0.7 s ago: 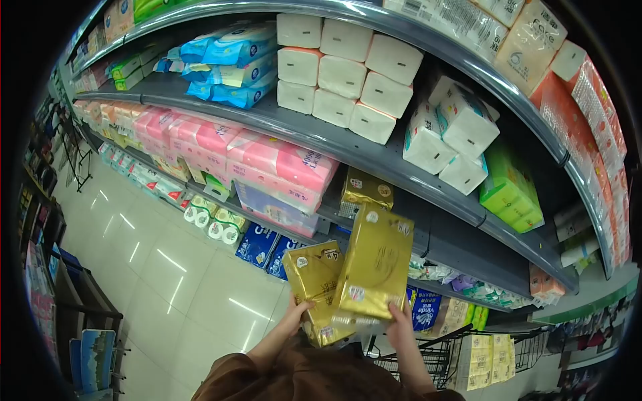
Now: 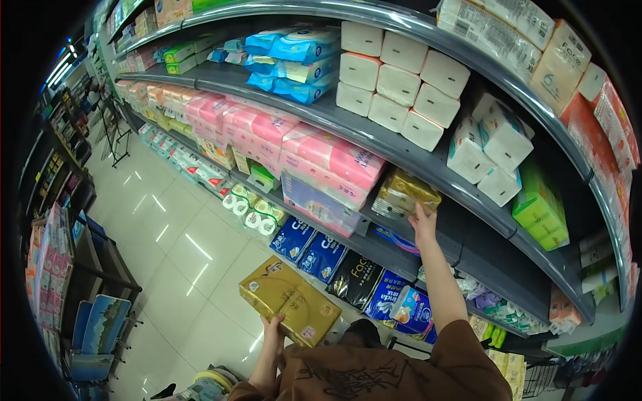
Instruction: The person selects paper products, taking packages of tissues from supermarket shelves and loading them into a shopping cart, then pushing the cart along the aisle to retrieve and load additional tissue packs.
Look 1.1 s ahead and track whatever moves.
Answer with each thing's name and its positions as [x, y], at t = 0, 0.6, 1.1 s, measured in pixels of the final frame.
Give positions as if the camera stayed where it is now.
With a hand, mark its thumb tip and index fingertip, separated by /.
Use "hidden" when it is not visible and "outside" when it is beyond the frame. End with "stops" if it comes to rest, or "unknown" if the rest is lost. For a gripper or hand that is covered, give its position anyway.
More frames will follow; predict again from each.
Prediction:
gold tissue pack: [289, 301] [336, 287] [401, 291]
left hand: [282, 316]/[271, 305] [320, 301]/[315, 283] [373, 289]/[372, 279]
right hand: [418, 204]/[426, 202] [397, 245]/[407, 235] [408, 324]/[414, 311]

